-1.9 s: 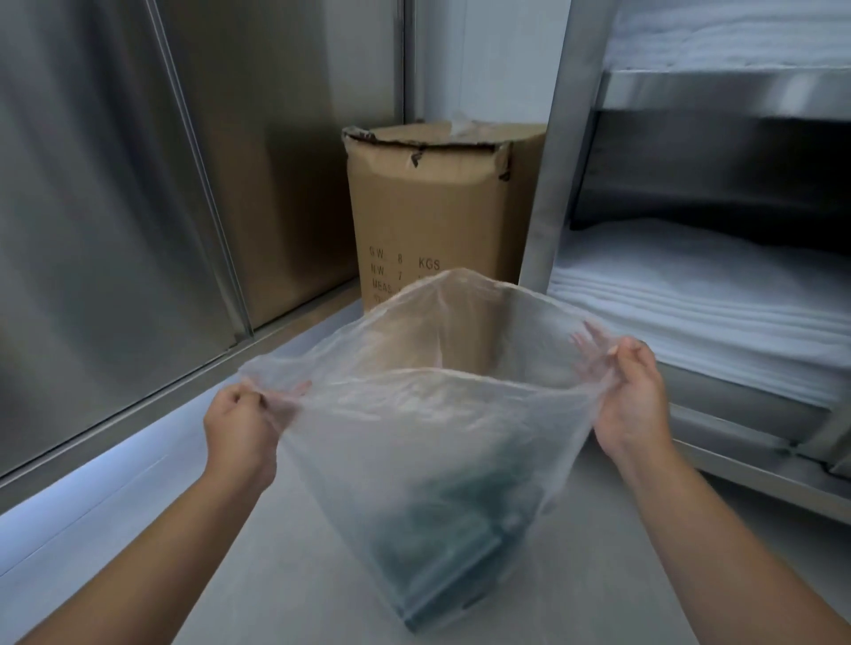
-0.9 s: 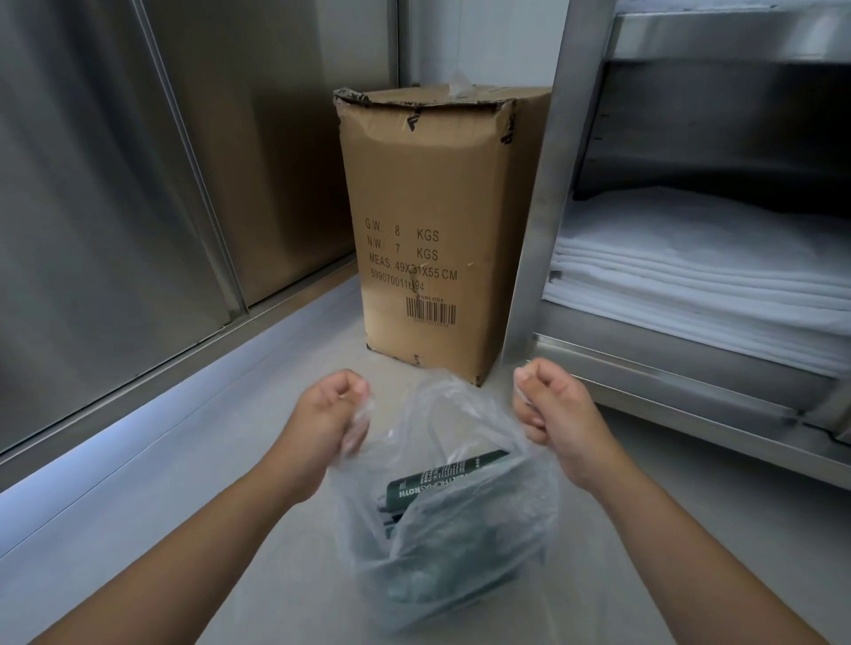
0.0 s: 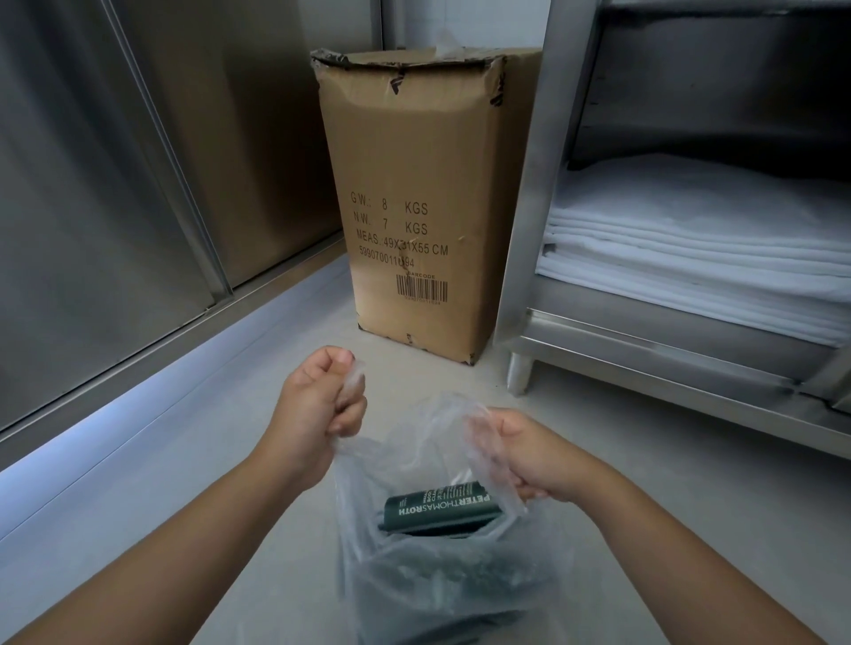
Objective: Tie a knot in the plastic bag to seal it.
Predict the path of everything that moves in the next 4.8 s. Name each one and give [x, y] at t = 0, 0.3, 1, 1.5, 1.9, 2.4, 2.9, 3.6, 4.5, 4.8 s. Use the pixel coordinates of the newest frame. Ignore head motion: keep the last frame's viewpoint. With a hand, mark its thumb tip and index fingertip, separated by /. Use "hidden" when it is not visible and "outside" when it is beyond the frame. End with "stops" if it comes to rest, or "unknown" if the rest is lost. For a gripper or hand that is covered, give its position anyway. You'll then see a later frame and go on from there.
clear plastic bag of green tubes: [445, 539] [443, 518] [427, 532] [419, 552] [429, 548] [422, 557] [420, 564] [416, 570] [419, 558] [417, 558]
left hand: [348, 357]/[348, 373] [404, 389]/[395, 408] [305, 377]/[300, 400] [320, 403]/[310, 422] [421, 415]/[411, 430] [440, 426]/[434, 441] [440, 428]/[434, 430] [431, 419]/[425, 438] [442, 468]/[426, 466] [438, 457]/[427, 455]
right hand: [466, 430]/[461, 456] [515, 372]/[525, 390] [589, 373]/[604, 396] [552, 410]/[562, 418] [476, 419]/[483, 430] [445, 425]/[440, 421] [438, 426]/[435, 436] [428, 446]/[436, 448] [458, 442]/[466, 439] [453, 449]/[450, 445]

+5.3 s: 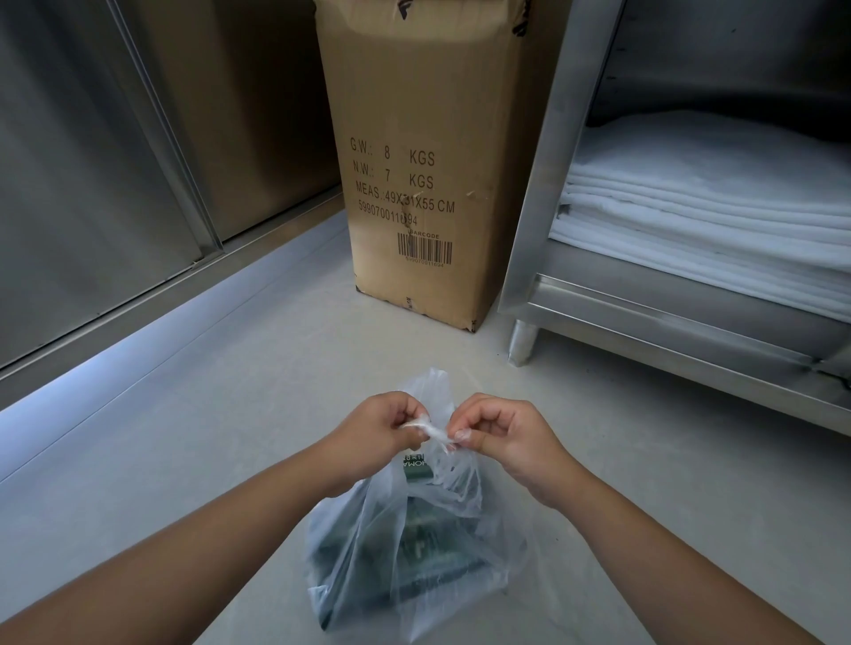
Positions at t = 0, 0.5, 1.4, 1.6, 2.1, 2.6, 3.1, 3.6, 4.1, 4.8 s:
clear plastic bag of green tubes: [412, 525] [413, 529] [408, 498] [404, 496] [418, 482] [414, 475] [394, 495] [404, 506] [405, 512] [406, 514]
left hand: [423, 433]/[430, 429] [431, 422]/[424, 433] [368, 397]/[368, 409] [350, 409]/[351, 421] [323, 419]/[325, 429] [312, 416]/[314, 427] [313, 395]/[312, 409] [378, 397]/[378, 412] [429, 411]/[431, 424] [428, 413]/[430, 426]
right hand: [452, 437]/[449, 436] [457, 427]/[454, 430] [497, 420]/[491, 416] [512, 429]/[504, 420] [539, 437]/[531, 432] [543, 434]/[531, 428] [525, 438]/[513, 438] [499, 405]/[490, 414] [437, 411]/[432, 421] [430, 424]/[429, 417]

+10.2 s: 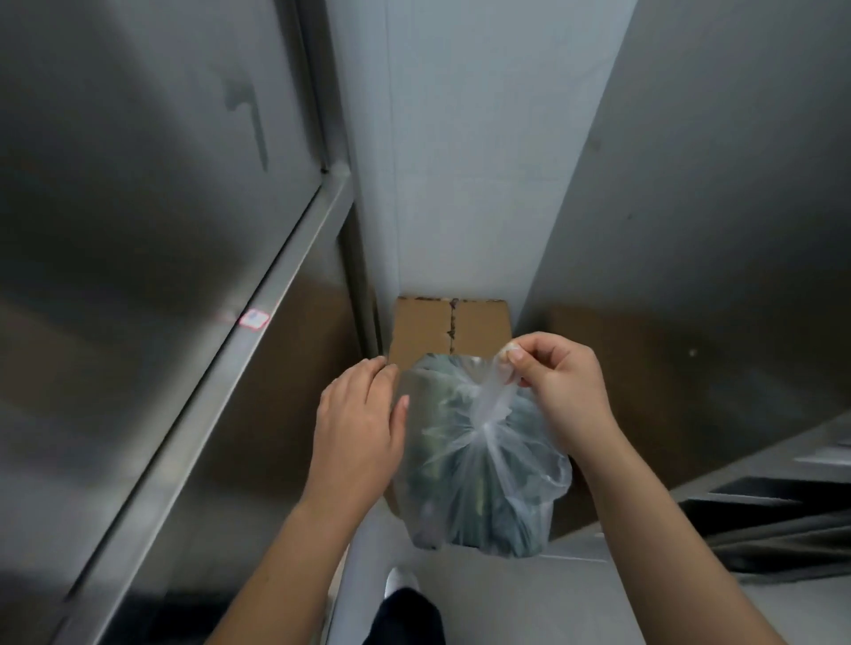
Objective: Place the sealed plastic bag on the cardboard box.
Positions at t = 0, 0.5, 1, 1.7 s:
clear plastic bag of green tubes: [479, 455] [457, 329] [450, 277] [456, 298]
left hand: [400, 395]/[391, 375] [403, 286]/[397, 280] [406, 261]/[400, 250] [421, 259]/[414, 259]
right hand: [509, 348]/[496, 360] [484, 257]/[475, 264] [464, 232]/[461, 230] [483, 265]/[482, 269]

